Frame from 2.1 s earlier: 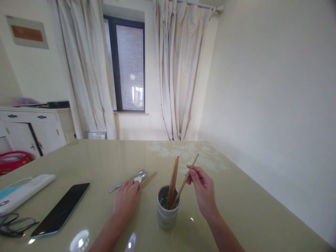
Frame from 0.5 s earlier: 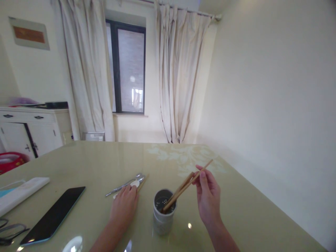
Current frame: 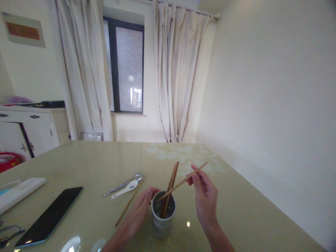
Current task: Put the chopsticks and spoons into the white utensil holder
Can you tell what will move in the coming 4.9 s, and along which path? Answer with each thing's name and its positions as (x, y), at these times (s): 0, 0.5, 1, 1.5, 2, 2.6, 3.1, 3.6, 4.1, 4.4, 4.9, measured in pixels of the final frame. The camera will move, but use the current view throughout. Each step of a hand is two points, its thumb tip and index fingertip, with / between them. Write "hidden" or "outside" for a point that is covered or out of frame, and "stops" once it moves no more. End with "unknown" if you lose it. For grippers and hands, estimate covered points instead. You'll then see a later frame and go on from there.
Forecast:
white utensil holder: (163, 213) (166, 215) (167, 216) (167, 218) (167, 218) (167, 218) (168, 217) (169, 217) (169, 218) (168, 218) (167, 215)
wooden chopstick: (183, 181) (170, 186) (170, 187) (171, 188) hidden hidden hidden hidden hidden hidden hidden
wooden chopstick: (131, 200) (131, 200) (131, 200) (138, 188) (173, 186) (209, 174) (179, 190) (181, 191) (181, 190) (180, 190) (179, 192)
left hand: (152, 187)/(162, 195) (157, 190)/(164, 197) (159, 194)/(163, 199) (131, 194)/(132, 195) (159, 197)/(160, 200) (150, 193)/(157, 190) (169, 225)/(170, 196) (170, 221)/(170, 195) (161, 208)/(166, 189) (133, 183)/(134, 181) (118, 184)/(120, 185)
right hand: (194, 173)/(190, 168) (170, 184)/(171, 179) (165, 187)/(167, 191) (169, 183)/(168, 191) (165, 186)/(163, 188) (216, 171)/(214, 169) (192, 193)/(186, 195) (190, 213)/(187, 226) (191, 212)/(188, 229) (187, 222)/(182, 211) (160, 235)/(167, 200)

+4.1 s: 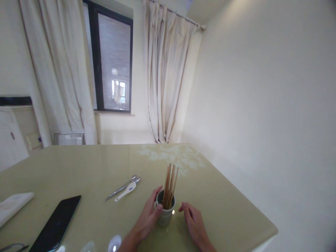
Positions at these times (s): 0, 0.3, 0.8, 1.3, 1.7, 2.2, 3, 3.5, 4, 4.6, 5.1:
white utensil holder: (165, 209) (165, 208) (164, 207) (159, 188) (158, 189) (158, 188) (158, 188) (159, 191) stops
metal spoon: (124, 188) (124, 188) (124, 188) (128, 186) (130, 187) (130, 183) (180, 167) (168, 174) stops
long thin metal spoon: (122, 187) (122, 187) (122, 187) (122, 187) (122, 187) (122, 187) (122, 187) (122, 187) (126, 183) (148, 163) (158, 173)
bundle of wooden chopsticks: (170, 186) (169, 186) (166, 187) (161, 172) (161, 172) (161, 172) (166, 165) stops
wooden chopstick: (174, 185) (173, 186) (172, 187) (165, 171) (164, 172) (164, 172) (168, 168) hidden hidden hidden hidden
left hand: (161, 202)/(162, 186) (132, 185)/(132, 182) (116, 187)/(117, 188) (114, 193)/(115, 196) (113, 197)/(114, 200) (119, 190)/(119, 193) (153, 194)/(147, 181) (159, 198)/(151, 181) (117, 188)/(116, 191) (151, 168)/(150, 170) (159, 170)/(158, 168)
right hand: (183, 201)/(179, 213) (180, 209)/(175, 202) (159, 222)/(163, 195) (155, 197)/(158, 179) (154, 201)/(157, 181) (154, 202)/(159, 180) (185, 168)/(182, 168) (171, 177)/(169, 177) (177, 176)/(172, 178) stops

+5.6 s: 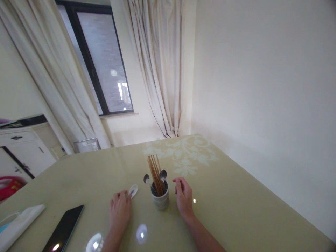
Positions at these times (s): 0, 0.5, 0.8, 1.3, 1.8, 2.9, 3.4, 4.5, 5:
white utensil holder: (161, 196) (161, 196) (161, 196) (160, 195) (162, 194) (205, 174) (208, 178) stops
white ceramic spoon: (132, 192) (139, 179) (157, 184) (159, 187) (160, 185) (205, 165) (207, 168) stops
metal spoon: (163, 177) (163, 177) (163, 177) (163, 177) (165, 175) (213, 162) (215, 164) stops
long thin metal spoon: (149, 183) (149, 183) (149, 183) (149, 183) (149, 183) (200, 157) stops
bundle of wooden chopsticks: (156, 175) (156, 175) (156, 175) (156, 175) (156, 170) (208, 152) stops
left hand: (128, 194)/(127, 193) (139, 176)/(134, 172) (154, 177)/(157, 176) (142, 183)/(139, 175) (151, 192)/(149, 201) (150, 194)/(145, 204) (150, 195)/(145, 205) (166, 225)/(173, 210) (161, 205)/(154, 218)
right hand: (177, 178)/(172, 182) (176, 178)/(172, 182) (177, 178)/(173, 182) (166, 189)/(167, 176) (155, 202)/(164, 177) (199, 173)/(209, 167) (196, 186)/(208, 172) (143, 249)/(141, 214) (207, 170)/(216, 163)

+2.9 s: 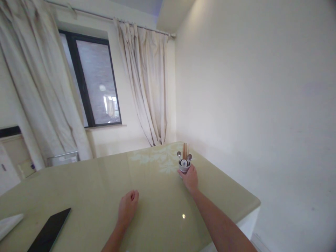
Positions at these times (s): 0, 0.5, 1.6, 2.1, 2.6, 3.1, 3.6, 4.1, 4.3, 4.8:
white utensil holder: (184, 170) (184, 170) (184, 170) (184, 170) (184, 170) (161, 178) (133, 188) (155, 204) stops
white ceramic spoon: (184, 163) (184, 163) (184, 163) (184, 163) (184, 163) (161, 171) (130, 182) (157, 199) (156, 199) (154, 196)
metal spoon: (189, 159) (189, 158) (189, 158) (189, 158) (189, 159) (165, 164) (135, 171) (164, 190) (164, 187) (160, 182)
long thin metal spoon: (180, 156) (179, 156) (179, 156) (179, 156) (179, 155) (154, 164) (122, 175) (153, 183) (155, 182) (149, 183)
bundle of wooden chopsticks: (185, 151) (185, 151) (185, 151) (185, 151) (186, 151) (159, 158) (130, 166) (161, 178) (161, 179) (156, 176)
left hand: (138, 190)/(133, 200) (138, 191)/(133, 201) (151, 217)/(158, 203) (147, 198)/(141, 211) (146, 199)/(140, 212) (147, 194)/(138, 182) (136, 191)/(129, 185) (156, 220)/(155, 194) (158, 220)/(156, 194) (160, 219)/(157, 189)
right hand: (180, 170)/(187, 164) (176, 177)/(184, 165) (132, 226)/(130, 205) (183, 162)/(189, 157) (190, 160)/(186, 163) unknown

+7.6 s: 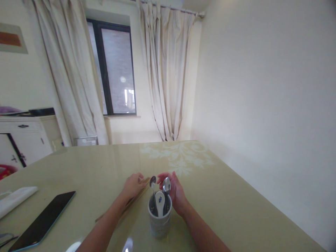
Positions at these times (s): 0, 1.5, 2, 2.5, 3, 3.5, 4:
metal spoon: (166, 187) (167, 191) (175, 174) (142, 166) (137, 176) (137, 183) (137, 183)
long thin metal spoon: (153, 185) (152, 187) (124, 173) (139, 182) (131, 182) (133, 183) (133, 183)
left hand: (148, 184)/(144, 182) (156, 180)/(157, 184) (128, 172)/(129, 176) (137, 185)/(140, 185) (129, 184)/(133, 179) (123, 185)/(126, 187) (131, 188)/(134, 187)
right hand: (173, 171)/(160, 177) (164, 177)/(161, 182) (188, 158)/(180, 160) (147, 164)/(144, 162) (138, 179)/(133, 173) (144, 172)/(144, 172) (160, 195)/(161, 192)

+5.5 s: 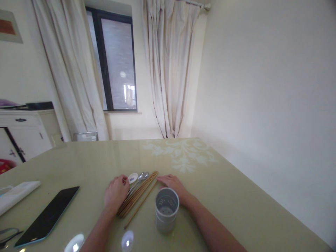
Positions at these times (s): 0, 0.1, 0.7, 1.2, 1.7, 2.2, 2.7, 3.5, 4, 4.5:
wooden chopstick: (141, 203) (141, 203) (156, 189) (174, 174) (182, 169) (168, 185) stops
wooden chopstick: hidden hidden hidden hidden hidden hidden (156, 180) (185, 169) (169, 185) (168, 185)
left hand: (126, 180)/(127, 182) (125, 180)/(126, 182) (131, 175)/(132, 172) (151, 186)/(153, 186) (143, 189)/(146, 190) (143, 191)/(145, 193) (152, 185)/(155, 185) (143, 189)/(145, 191) (148, 189)/(149, 193) (154, 187)/(155, 184)
right hand: (159, 188)/(155, 180) (159, 189)/(155, 181) (169, 176)/(168, 179) (172, 170)/(170, 170) (187, 160)/(180, 159) (167, 175)/(162, 183) (165, 173)/(163, 184) (191, 159)/(188, 159) (170, 171)/(167, 178) (169, 171)/(168, 180)

